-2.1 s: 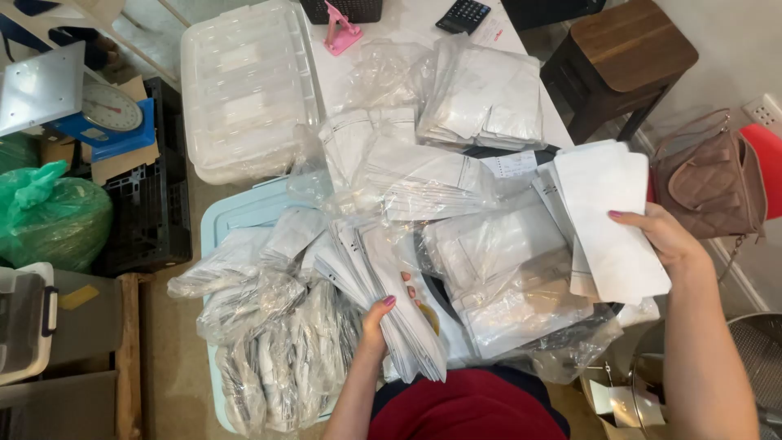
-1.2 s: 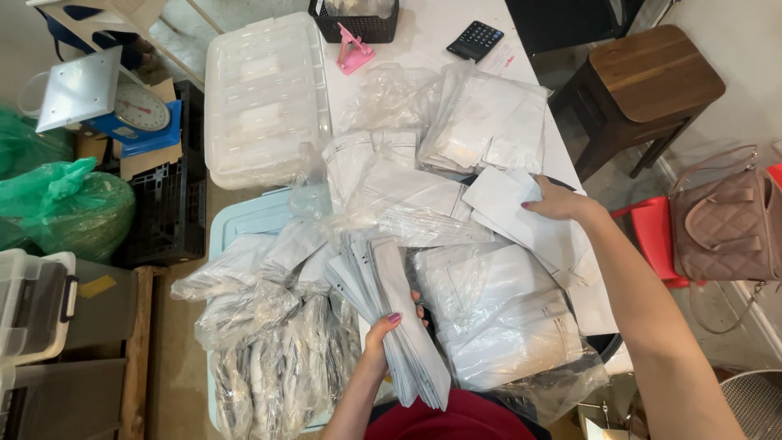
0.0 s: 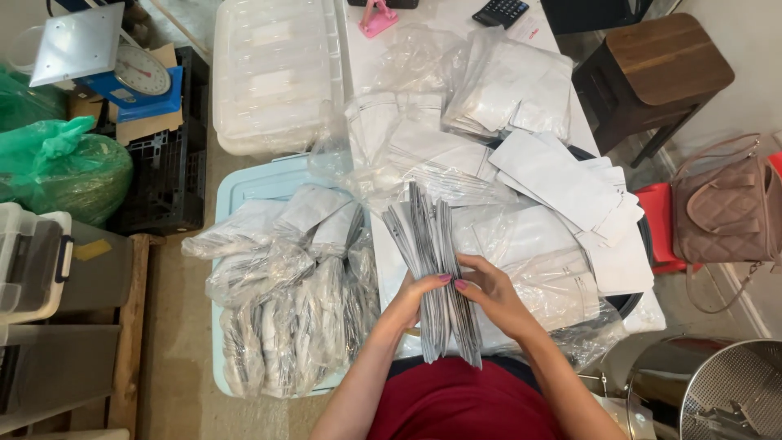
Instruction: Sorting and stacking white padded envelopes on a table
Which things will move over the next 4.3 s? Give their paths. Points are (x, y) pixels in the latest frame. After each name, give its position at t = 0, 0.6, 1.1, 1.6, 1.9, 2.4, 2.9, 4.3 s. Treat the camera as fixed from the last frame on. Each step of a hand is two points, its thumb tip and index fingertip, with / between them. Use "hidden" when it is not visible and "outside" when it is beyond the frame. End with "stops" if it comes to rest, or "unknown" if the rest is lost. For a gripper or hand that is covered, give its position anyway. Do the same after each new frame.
thick bundle of white envelopes: (435, 271) (425, 264) (422, 264) (427, 264) (424, 261) (423, 261) (423, 260) (423, 253)
left hand: (449, 277)/(434, 257) (446, 274)/(429, 245) (427, 289)/(414, 264) (437, 288)/(425, 260) (440, 284)/(429, 249) (430, 286)/(421, 256) (433, 280)/(422, 249) (435, 277)/(425, 252)
right hand: (455, 284)/(454, 257) (448, 287)/(448, 261) (475, 266)/(470, 235) (462, 279)/(457, 242) (433, 301)/(443, 253) (442, 293)/(444, 252) (430, 299)/(438, 257) (437, 286)/(440, 245)

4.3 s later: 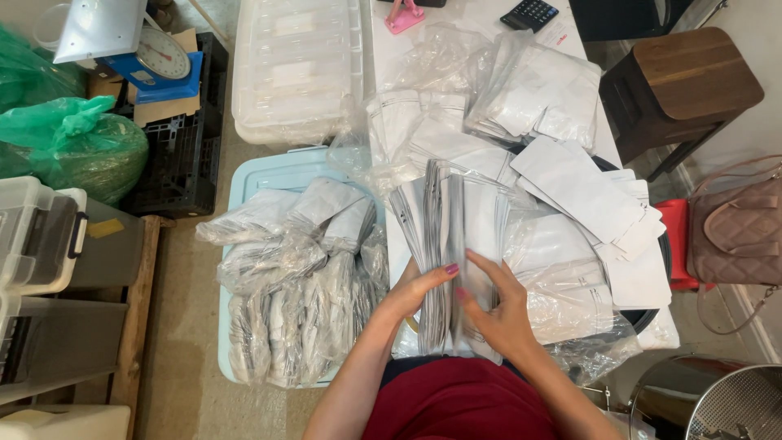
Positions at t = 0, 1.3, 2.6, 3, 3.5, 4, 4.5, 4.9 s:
thick bundle of white envelopes: (445, 257) (445, 257) (443, 254) (444, 253) (427, 265) (401, 258) (423, 263) (427, 266)
small stack of white envelopes: hidden hidden hidden hidden (470, 268) (516, 246) (550, 216) (549, 213)
left hand: (454, 281)/(444, 256) (465, 271)/(455, 241) (449, 265)/(448, 239) (452, 267)/(452, 243) (445, 278)/(428, 259) (415, 260)/(428, 245) (440, 267)/(453, 254) (442, 267)/(456, 258)
right hand: (461, 291)/(467, 250) (482, 284)/(475, 253) (446, 295)/(458, 260) (479, 286)/(481, 246) (477, 266)/(484, 255) (524, 252)/(527, 240) (561, 209)/(571, 197) (568, 215)/(596, 190)

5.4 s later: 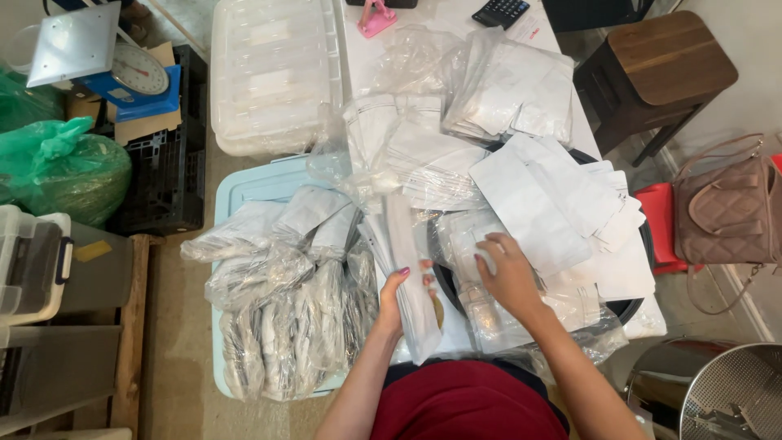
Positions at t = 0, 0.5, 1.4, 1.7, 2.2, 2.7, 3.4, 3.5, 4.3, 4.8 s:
thick bundle of white envelopes: (403, 275) (410, 230) (346, 189) (366, 223) (372, 231) (373, 228) (373, 187) (373, 182) (360, 163) (340, 145)
staggered stack of white envelopes: (434, 169) (434, 169) (434, 169) (434, 169) (434, 169) (402, 142) (419, 155) (421, 150) (428, 157) (455, 159)
clear plastic bag: (422, 171) (422, 171) (411, 175) (406, 176) (405, 170) (397, 160) (408, 168) (410, 163) (413, 179) (402, 161)
left hand: (408, 267)/(430, 261) (421, 223)/(421, 225) (357, 186)/(356, 191) (368, 213)/(377, 221) (369, 232)/(386, 237) (368, 225)/(390, 231) (373, 184)/(388, 194) (375, 178)/(388, 189) (365, 151)/(367, 159) (339, 131)/(356, 137)
right hand: (480, 257)/(477, 246) (494, 218)/(503, 185) (456, 246)/(448, 243) (439, 231)/(441, 236) (434, 189)/(431, 183) (422, 194)/(432, 146) (432, 172)/(434, 156) (433, 167)/(435, 152) (423, 171)/(423, 174) (443, 173)/(443, 183)

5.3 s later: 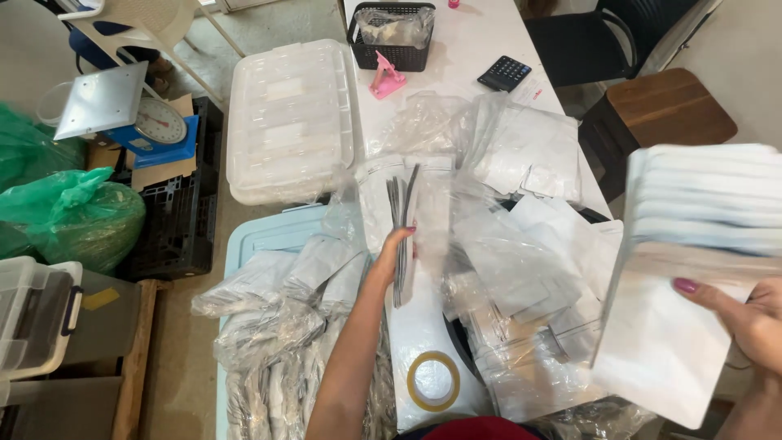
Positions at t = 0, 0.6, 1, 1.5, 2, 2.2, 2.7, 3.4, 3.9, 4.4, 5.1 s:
thick bundle of white envelopes: (402, 232) (406, 318) (448, 344) (440, 360) (394, 387) (393, 379) (406, 374) (427, 354) (440, 358) (438, 358) (433, 358)
staggered stack of white envelopes: (690, 275) (457, 326) hidden hidden hidden hidden hidden hidden hidden hidden hidden
clear plastic bag: (511, 251) (511, 251) (511, 251) (511, 251) (516, 268) (508, 242) (520, 174) (502, 194) stops
left hand: (411, 230)/(416, 237) (427, 313)/(397, 293) (458, 324)/(444, 315) (445, 352)/(458, 350) (384, 381)/(421, 344) (377, 376)/(419, 337) (394, 372)/(436, 348) (429, 341)/(430, 325) (454, 358)/(442, 328) (445, 361)/(434, 332) (444, 365)/(432, 335)
right hand: (681, 279)/(741, 324) (455, 299)/(462, 290) (444, 343)/(452, 319) (414, 422)/(452, 328) (471, 256)/(469, 243) (461, 243)/(469, 189) (501, 158)/(489, 168) (433, 367)/(430, 318) (460, 376)/(458, 349) (497, 370)/(497, 320) (479, 382)/(480, 348)

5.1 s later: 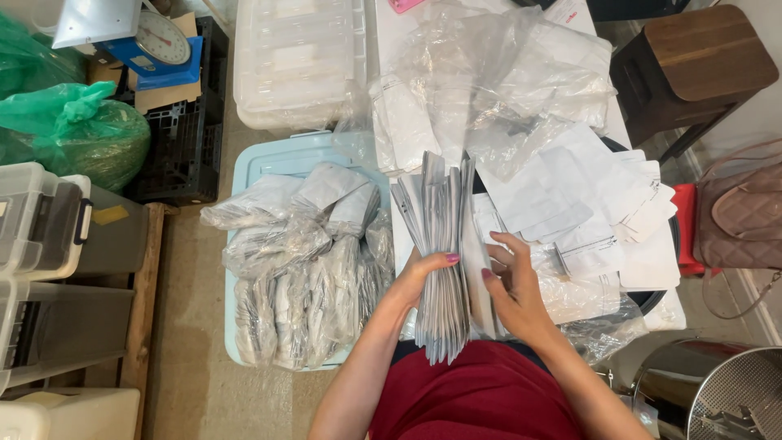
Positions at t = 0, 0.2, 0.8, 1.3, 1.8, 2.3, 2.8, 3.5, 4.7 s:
left hand: (452, 267)/(441, 245) (453, 266)/(442, 242) (450, 262)/(439, 240) (445, 264)/(437, 243) (443, 257)/(436, 237) (446, 260)/(439, 238) (442, 255)/(440, 241) (443, 249)/(439, 235) (451, 254)/(444, 235)
right hand: (488, 270)/(493, 239) (483, 266)/(468, 250) (457, 283)/(462, 245) (451, 290)/(450, 262) (465, 283)/(452, 259) (450, 287)/(448, 252) (443, 291)/(443, 257) (451, 287)/(445, 256) (446, 285)/(447, 268)

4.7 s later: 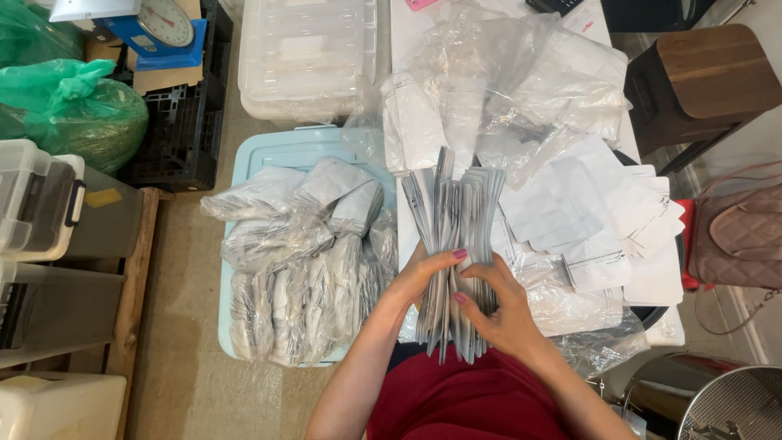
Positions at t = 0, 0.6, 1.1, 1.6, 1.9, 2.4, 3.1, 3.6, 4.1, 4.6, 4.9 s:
thick bundle of white envelopes: (453, 254) (454, 253) (450, 253) (448, 254) (448, 254) (437, 260) (381, 260) (404, 251) (389, 247) (399, 237) (411, 234)
narrow stack of white envelopes: hidden hidden hidden hidden hidden (470, 266) (430, 263) (440, 251) (439, 250) (446, 249) (454, 246)
left hand: (463, 261)/(455, 241) (458, 255)/(450, 238) (458, 254)/(454, 241) (452, 261)/(442, 241) (450, 255)/(439, 238) (447, 253)/(426, 239) (395, 238)/(393, 244) (438, 219)/(407, 216) (403, 224)/(401, 230) (414, 231)/(426, 225) (436, 232)/(409, 216)
right hand: (460, 294)/(462, 276) (450, 295)/(456, 276) (454, 285)/(451, 275) (456, 287)/(453, 273) (460, 286)/(456, 274) (453, 267)/(492, 236) (432, 252)/(433, 240) (446, 247)/(453, 228) (447, 244)/(446, 238) (447, 240)/(446, 226) (442, 237)/(457, 209)

